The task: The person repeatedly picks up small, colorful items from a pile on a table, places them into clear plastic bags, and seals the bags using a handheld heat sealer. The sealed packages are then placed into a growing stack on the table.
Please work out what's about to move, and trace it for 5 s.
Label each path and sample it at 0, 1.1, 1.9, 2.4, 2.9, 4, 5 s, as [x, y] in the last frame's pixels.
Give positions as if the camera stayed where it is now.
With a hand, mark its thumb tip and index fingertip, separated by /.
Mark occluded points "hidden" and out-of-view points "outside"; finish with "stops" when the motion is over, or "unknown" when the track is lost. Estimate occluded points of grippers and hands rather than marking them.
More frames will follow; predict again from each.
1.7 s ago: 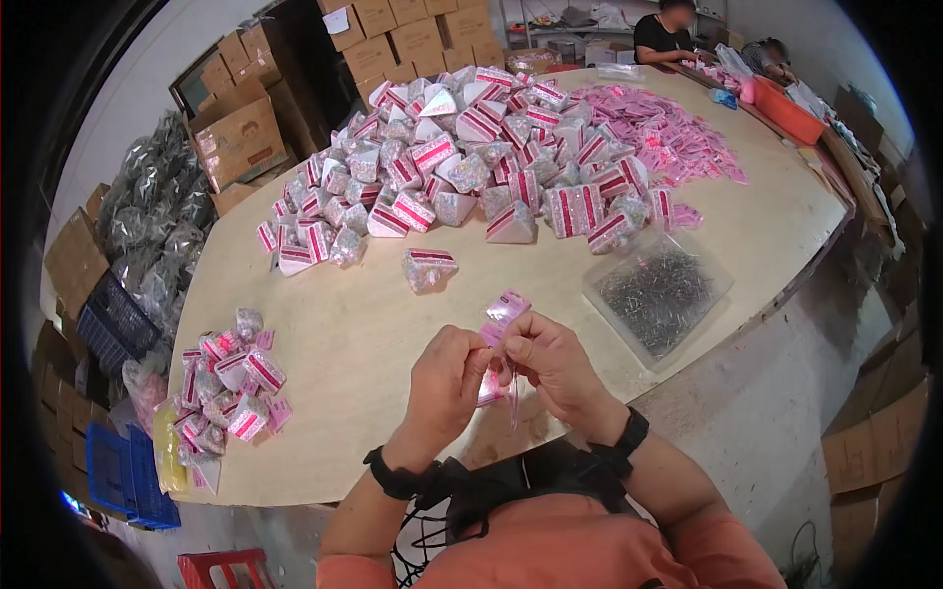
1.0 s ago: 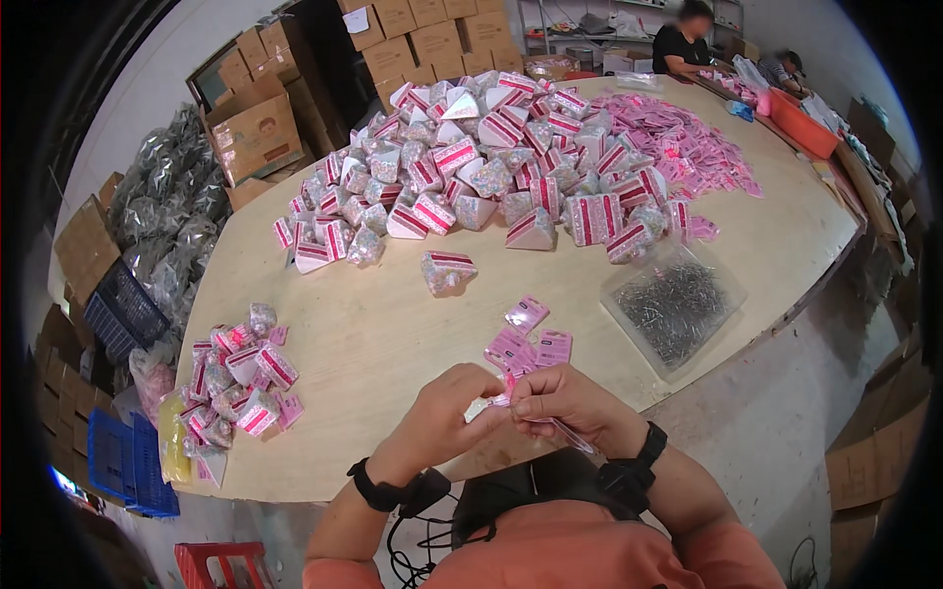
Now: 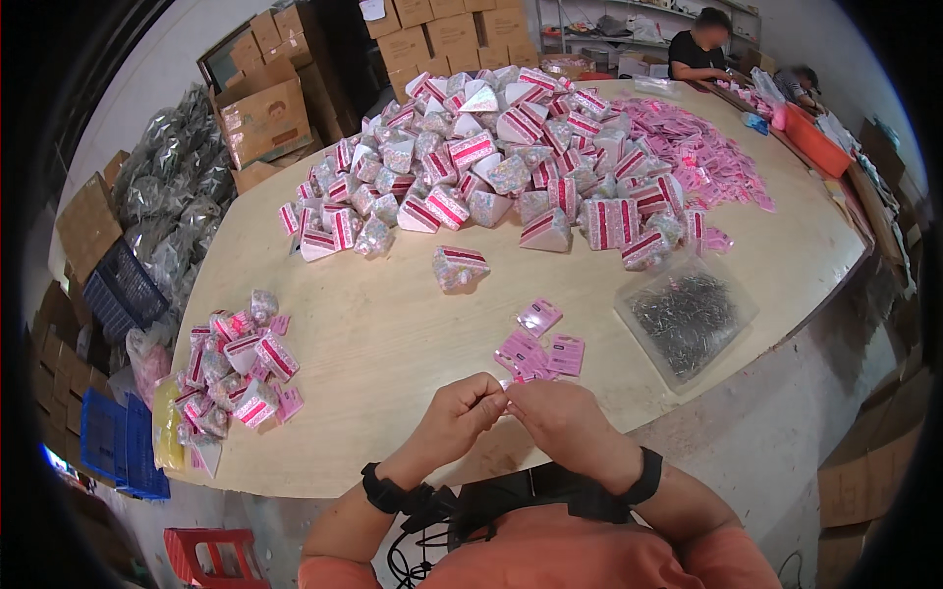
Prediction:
pink striped cake-slice ornament: [460, 268] [459, 271] [443, 364] [428, 367] [444, 371] [425, 380] [426, 374]
pink hang tag with string: [507, 392] [588, 424] hidden hidden hidden hidden hidden
left hand: [504, 395]/[499, 411] [459, 292]/[441, 274] [459, 395]/[453, 350] [464, 397]/[441, 351] [472, 399]/[455, 353] [459, 397]/[428, 358] [469, 391]/[429, 359]
right hand: [514, 408]/[516, 404] [554, 374]/[549, 368] [493, 406]/[487, 384] [489, 404]/[480, 388] [497, 403]/[487, 387] [493, 408]/[490, 394] [494, 406]/[496, 397]

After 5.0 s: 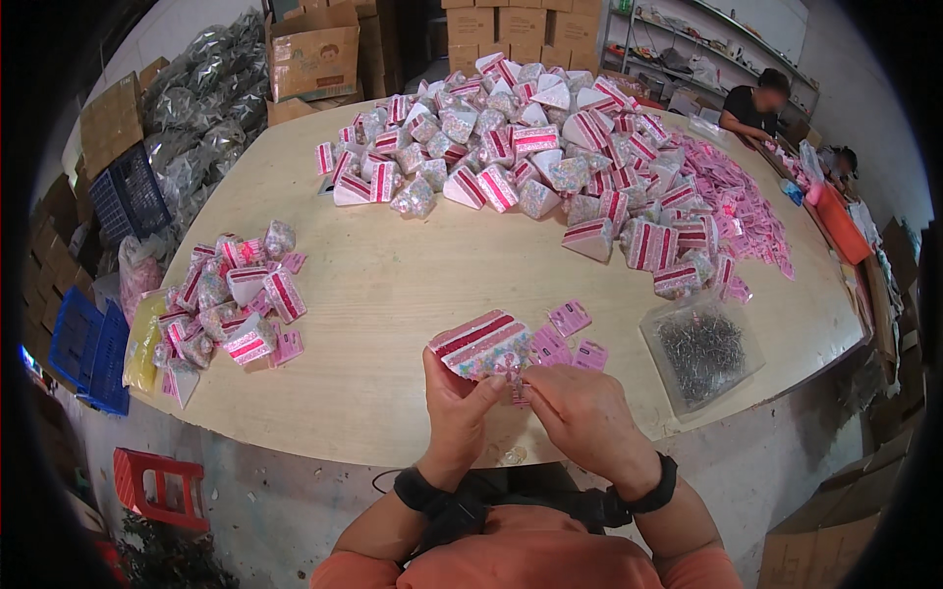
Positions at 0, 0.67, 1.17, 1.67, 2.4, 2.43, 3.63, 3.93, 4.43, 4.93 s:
pink striped cake-slice ornament: [482, 346] [487, 347] [481, 346] [481, 345] [489, 349] [489, 349] [511, 365] stops
left hand: [505, 374]/[466, 332] [504, 377]/[473, 334] [508, 375]/[467, 334] [508, 374]/[467, 335] [509, 377]/[476, 332] [506, 378]/[475, 332] [524, 392]/[483, 328] [527, 395]/[479, 326] [518, 406]/[495, 332] [516, 412]/[512, 339]
right hand: [529, 394]/[532, 385] [525, 389]/[528, 386] [527, 390]/[532, 387] [528, 389]/[535, 388] [529, 388]/[525, 379] [529, 387]/[524, 378] [544, 319]/[539, 313] [545, 317]/[541, 307] [541, 311]/[537, 299] [541, 303]/[539, 294]

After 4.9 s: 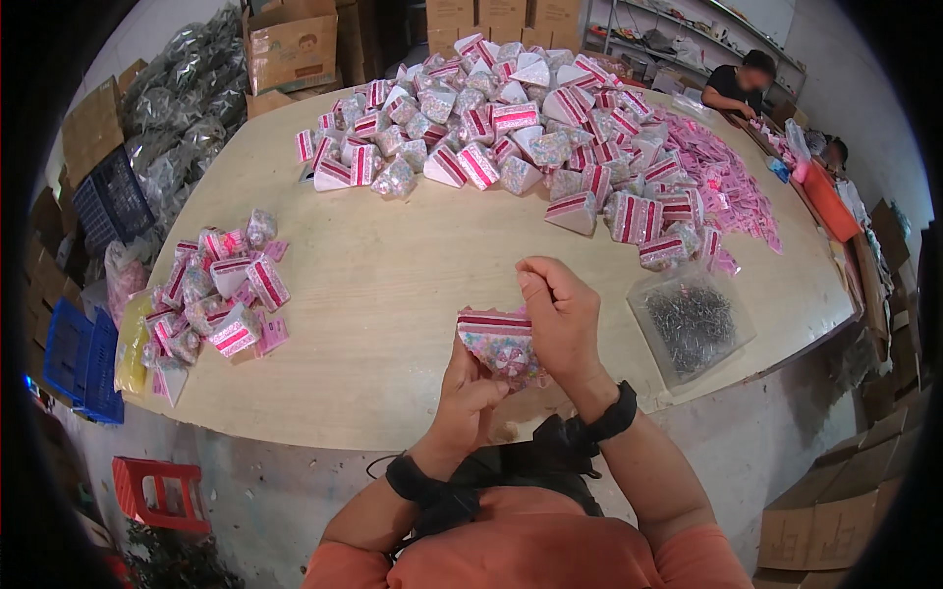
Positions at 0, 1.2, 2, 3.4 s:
pink striped cake-slice ornament: [497, 342] [488, 342] [470, 321] [478, 334]
left hand: [503, 388]/[495, 313] [479, 348]/[468, 317] [490, 355]/[439, 305] [510, 369]/[445, 314]
right hand: [523, 275]/[521, 267] [528, 280]/[525, 265] [524, 369]/[525, 363] [529, 370]/[535, 374]

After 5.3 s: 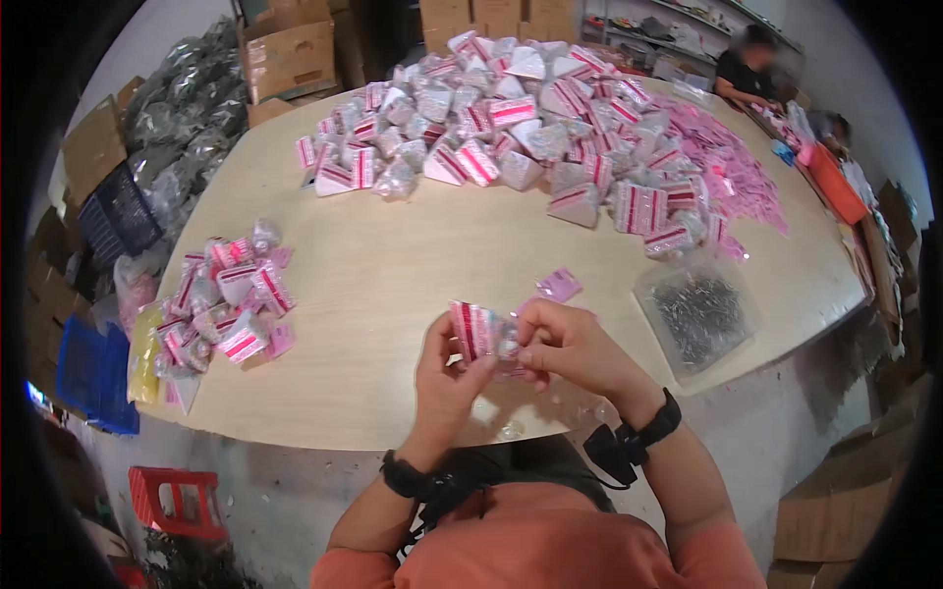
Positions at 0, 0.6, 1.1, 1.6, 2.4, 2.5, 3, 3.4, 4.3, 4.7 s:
pink striped cake-slice ornament: [482, 333] [264, 286] [289, 253] stops
pink hang tag with string: [524, 365] [524, 365] [540, 352] [558, 338] [565, 359] [567, 360] [578, 348] [594, 354] [622, 371] [651, 390]
left hand: [500, 358]/[465, 310] [242, 289]/[247, 286] [500, 367]/[495, 333] [525, 371]/[513, 336] [518, 383]/[507, 357] [519, 384]/[509, 358] [530, 373]/[520, 342] [539, 382]/[525, 334] [557, 369]/[550, 349] [548, 364]/[543, 362]
right hand: [520, 355]/[527, 345] [615, 347]/[608, 337] [694, 335]/[698, 327] [713, 311]/[713, 311] [703, 309]/[703, 309] [702, 311]/[702, 310] [688, 320]/[688, 317] [612, 344]/[609, 336] [572, 344]/[568, 342] [563, 353]/[558, 355]

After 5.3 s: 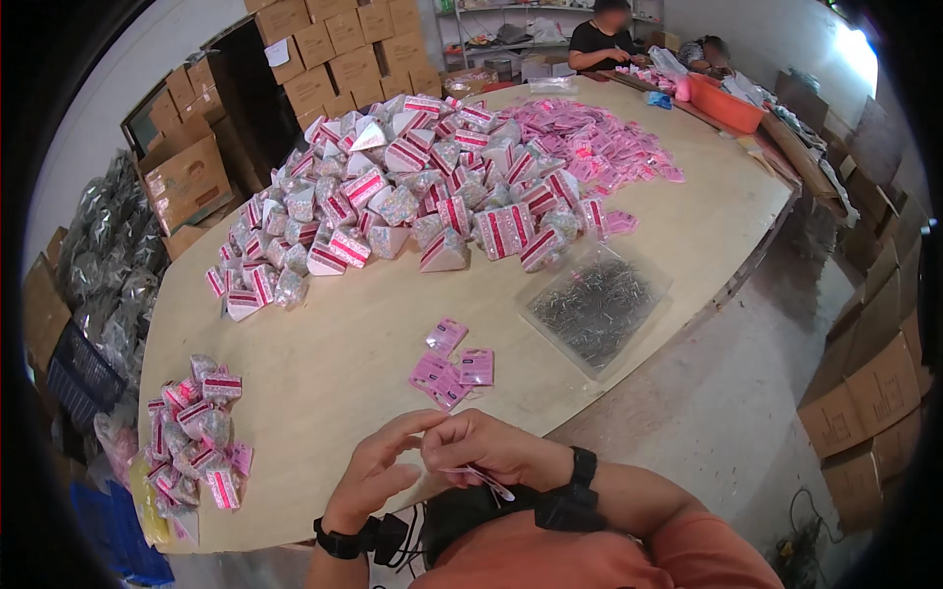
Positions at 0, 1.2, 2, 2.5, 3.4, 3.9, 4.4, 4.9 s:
pink striped cake-slice ornament: [443, 252] [450, 248] [435, 296] [430, 312] [379, 374] stops
pink hang tag with string: [486, 480] [542, 432] [544, 431] [546, 428] [417, 404] hidden hidden hidden
left hand: [418, 468]/[432, 415] [443, 256]/[432, 245] [435, 278]/[417, 254] [435, 332]/[415, 297] [395, 408]/[353, 342] [403, 403]/[340, 351] [413, 398]/[334, 360] [416, 399]/[336, 362]
right hand: [426, 454]/[436, 463] [504, 384]/[502, 387] [522, 389]/[517, 390] [523, 381]/[515, 383] [421, 403]/[410, 391] [407, 415]/[402, 400] [409, 411]/[415, 402] [414, 408]/[426, 402]

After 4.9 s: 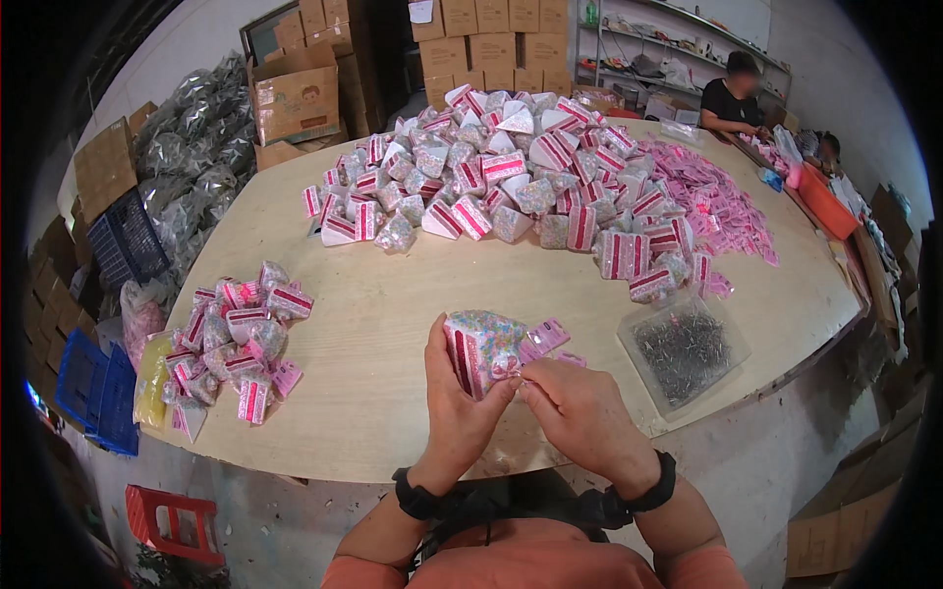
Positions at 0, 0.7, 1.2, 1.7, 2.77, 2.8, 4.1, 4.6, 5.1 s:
pink striped cake-slice ornament: [483, 349] [488, 351] [493, 349] [492, 346] [472, 356] [470, 357] [475, 359] [470, 359] [467, 362]
pink hang tag with string: hidden hidden [532, 386] [530, 385] hidden hidden hidden hidden [533, 418]
left hand: [514, 381]/[446, 320] [517, 383]/[451, 321] [522, 380]/[457, 319] [517, 376]/[459, 317] [488, 380]/[439, 325] [488, 381]/[439, 325] [498, 380]/[448, 330] [491, 381]/[445, 334] [490, 386]/[440, 337]
right hand: [525, 388]/[534, 387] [530, 386]/[528, 377] [543, 375]/[535, 372] [539, 367]/[534, 368] [512, 372]/[508, 374] [511, 372]/[507, 374] [516, 383]/[516, 380] [505, 376]/[511, 374] [498, 376]/[505, 370]

